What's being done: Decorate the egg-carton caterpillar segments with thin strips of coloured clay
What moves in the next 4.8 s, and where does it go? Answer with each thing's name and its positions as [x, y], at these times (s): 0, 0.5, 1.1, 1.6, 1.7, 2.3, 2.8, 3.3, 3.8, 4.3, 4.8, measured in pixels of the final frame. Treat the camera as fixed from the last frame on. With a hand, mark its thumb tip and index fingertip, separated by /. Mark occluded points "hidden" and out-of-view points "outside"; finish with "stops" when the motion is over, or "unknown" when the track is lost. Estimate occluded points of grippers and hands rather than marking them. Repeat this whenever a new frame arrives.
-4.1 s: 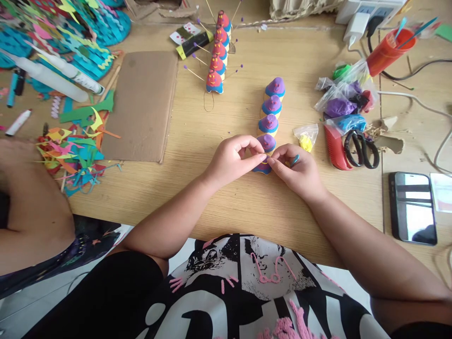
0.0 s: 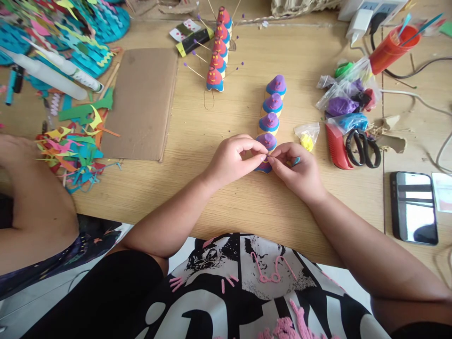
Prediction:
left hand: [263, 155]/[267, 156] [262, 155]/[265, 158] [262, 150]/[262, 157] [270, 153]/[265, 162] [270, 153]/[265, 161] [272, 153]/[263, 160] [269, 142]/[263, 156] [268, 142]/[263, 156] [269, 144]/[263, 157] stops
right hand: [265, 158]/[271, 159] [265, 159]/[269, 160] [274, 160]/[268, 157] [275, 159]/[265, 158] [275, 158]/[265, 158] [279, 158]/[266, 160] stops

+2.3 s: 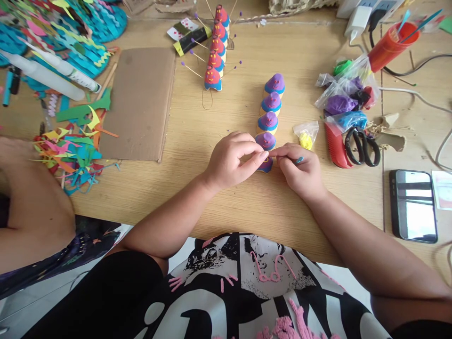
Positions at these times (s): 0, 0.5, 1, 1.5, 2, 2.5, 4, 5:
blue clay sculpting tool: [298, 160] [300, 163] [301, 164] [303, 162] [303, 162] [301, 161] [317, 145] [327, 125]
small yellow clay piece: hidden hidden hidden hidden hidden hidden [295, 140] [300, 117]
left hand: [270, 152]/[262, 160] [267, 142]/[262, 155] [266, 141]/[262, 155] [267, 143]/[262, 156] [270, 146]/[264, 160] [269, 144]/[263, 160] [259, 133]/[258, 137] [269, 97]/[272, 93]
right hand: [278, 158]/[265, 160] [279, 159]/[262, 160] [280, 159]/[262, 160] [282, 159]/[266, 162] [282, 159]/[266, 162] [279, 158]/[266, 161] [286, 139]/[288, 134] [294, 118]/[301, 114]

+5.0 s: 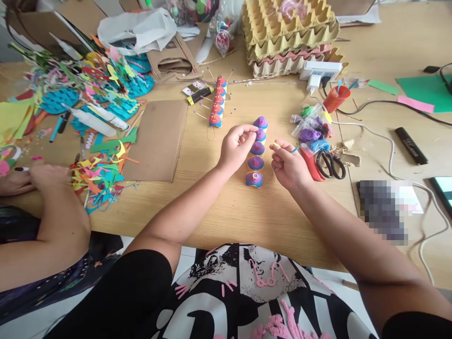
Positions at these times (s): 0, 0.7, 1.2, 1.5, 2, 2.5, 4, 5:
blue clay sculpting tool: [295, 151] [286, 148] [282, 147] stops
small yellow clay piece: [276, 146] [266, 145] stops
left hand: [254, 133]/[256, 130] [266, 149]/[265, 142] [264, 146]/[264, 145] [266, 150]/[266, 145] [264, 145]/[267, 145] [266, 146]/[265, 148] [264, 146]/[265, 144] [266, 149]/[268, 139]
right hand: [271, 147]/[277, 143] [270, 140]/[270, 153] [266, 142]/[267, 152] [267, 141]/[269, 156] stops

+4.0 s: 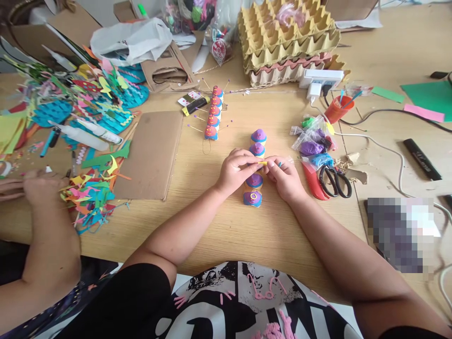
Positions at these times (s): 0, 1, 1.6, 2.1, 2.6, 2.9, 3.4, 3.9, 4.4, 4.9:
blue clay sculpting tool: [280, 165] [282, 165] [280, 166] [280, 165] [278, 167] [277, 166] [278, 165] [291, 158] [279, 166] [280, 166]
left hand: [262, 164]/[263, 161] [264, 167]/[266, 156] [263, 165]/[262, 167] [264, 167]/[265, 161] [263, 166]/[262, 166] [264, 167]/[263, 168] [263, 166]/[264, 165] [259, 162]/[260, 162] [261, 167]/[268, 163] [254, 157]/[256, 153]
right hand: [266, 161]/[266, 171] [269, 159]/[268, 172] [266, 160]/[268, 174] [267, 159]/[268, 174] [265, 162]/[266, 174] [264, 163]/[265, 173] [264, 162]/[265, 170] [280, 155]/[280, 156] [261, 166]/[263, 168] [264, 161]/[263, 169]

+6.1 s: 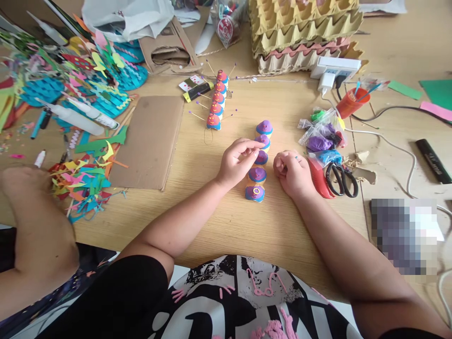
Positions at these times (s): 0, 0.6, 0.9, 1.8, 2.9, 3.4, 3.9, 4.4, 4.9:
left hand: [261, 150]/[263, 147] [272, 164]/[272, 161] [268, 156]/[269, 157] [268, 156]/[266, 156] [272, 168]/[270, 149] [273, 166]/[271, 153] [267, 154]/[266, 155] [265, 153]/[265, 154] [269, 160]/[269, 151]
right hand: [278, 147]/[281, 168] [277, 152]/[271, 175] [274, 154]/[269, 169] [269, 158]/[268, 164] [278, 151]/[275, 169] [281, 150]/[278, 165] [279, 151]/[275, 170] [267, 157]/[268, 159] [276, 152]/[275, 163]

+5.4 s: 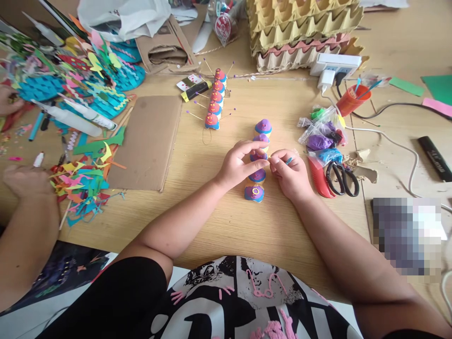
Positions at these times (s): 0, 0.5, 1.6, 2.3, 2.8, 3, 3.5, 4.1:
left hand: [270, 163]/[269, 145] [269, 159]/[268, 155] [257, 144]/[263, 149] [263, 151]/[266, 151] [273, 167]/[272, 156] [274, 169]/[273, 158] [270, 163]/[271, 155] [267, 161]/[270, 151]
right hand: [271, 156]/[272, 165] [270, 156]/[270, 163] [275, 151]/[272, 162] [277, 150]/[272, 161] [280, 148]/[269, 168] [278, 150]/[269, 170] [273, 153]/[276, 172] [271, 154]/[269, 161]

